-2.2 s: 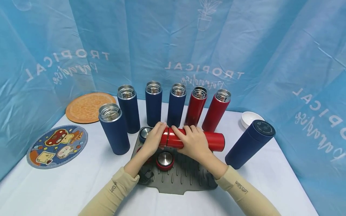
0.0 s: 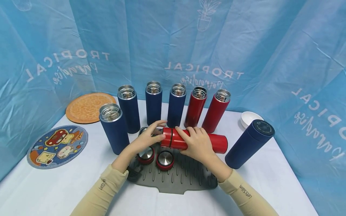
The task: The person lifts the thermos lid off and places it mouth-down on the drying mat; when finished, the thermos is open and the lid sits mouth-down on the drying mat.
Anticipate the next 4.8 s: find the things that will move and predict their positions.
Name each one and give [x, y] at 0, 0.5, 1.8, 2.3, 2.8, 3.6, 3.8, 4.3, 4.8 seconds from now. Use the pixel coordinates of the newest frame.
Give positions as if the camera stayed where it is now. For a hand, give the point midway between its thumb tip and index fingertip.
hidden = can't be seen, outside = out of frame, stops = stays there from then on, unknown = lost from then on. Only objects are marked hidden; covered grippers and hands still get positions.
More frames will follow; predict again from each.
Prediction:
red thermos body: [200, 142] [200, 143] [200, 144] [199, 143] [202, 131] [230, 123] stops
red thermos lid: [167, 137] [167, 139] [166, 139] [166, 137] [158, 134] [179, 154] [186, 160] [187, 164] [187, 165]
left hand: [164, 128] [163, 138] [164, 138] [162, 132] [156, 128] [180, 151] [186, 158] [187, 164] [186, 163]
right hand: [175, 139] [175, 140] [175, 140] [175, 139] [189, 122] [231, 113] [232, 115] [229, 114] [232, 110]

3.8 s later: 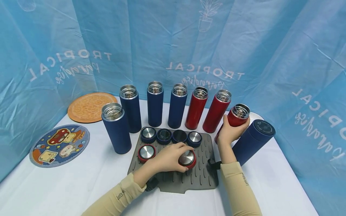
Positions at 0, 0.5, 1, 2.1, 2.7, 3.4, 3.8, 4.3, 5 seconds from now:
blue thermos body: [249, 146] [249, 146] [249, 146] [247, 147] [237, 149] [211, 150] [208, 148] [207, 148] [207, 145]
blue thermos lid: [263, 130] [263, 130] [263, 130] [262, 130] [228, 132] [178, 146] [174, 146] [173, 146] [174, 143]
left hand: [187, 158] [188, 163] [187, 163] [188, 163] [190, 152] [176, 148] [172, 148] [171, 147] [173, 141]
right hand: [233, 115] [230, 114] [233, 110] [242, 141] [224, 142] [190, 148] [186, 147] [185, 147] [185, 144]

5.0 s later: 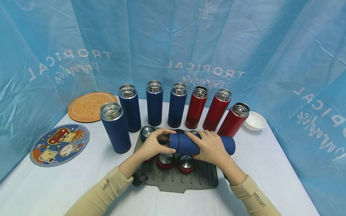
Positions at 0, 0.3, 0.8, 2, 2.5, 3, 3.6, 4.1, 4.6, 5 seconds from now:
left hand: [172, 141] [171, 138] [170, 135] [170, 144] [170, 138] [168, 134] [168, 131] [170, 144] [172, 142] [169, 135]
right hand: [185, 144] [185, 143] [184, 142] [185, 141] [186, 140] [185, 141] [186, 142] [187, 142] [189, 142] [192, 142]

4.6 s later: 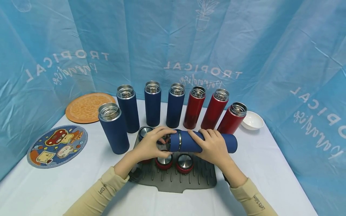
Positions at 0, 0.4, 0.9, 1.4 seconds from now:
blue thermos body: [209, 142] [210, 142] [233, 138] [243, 142]
blue thermos lid: [174, 141] [171, 140] [165, 139] [185, 148]
left hand: [170, 142] [168, 135] [162, 135] [185, 146]
right hand: [187, 142] [190, 142] [226, 131] [240, 135]

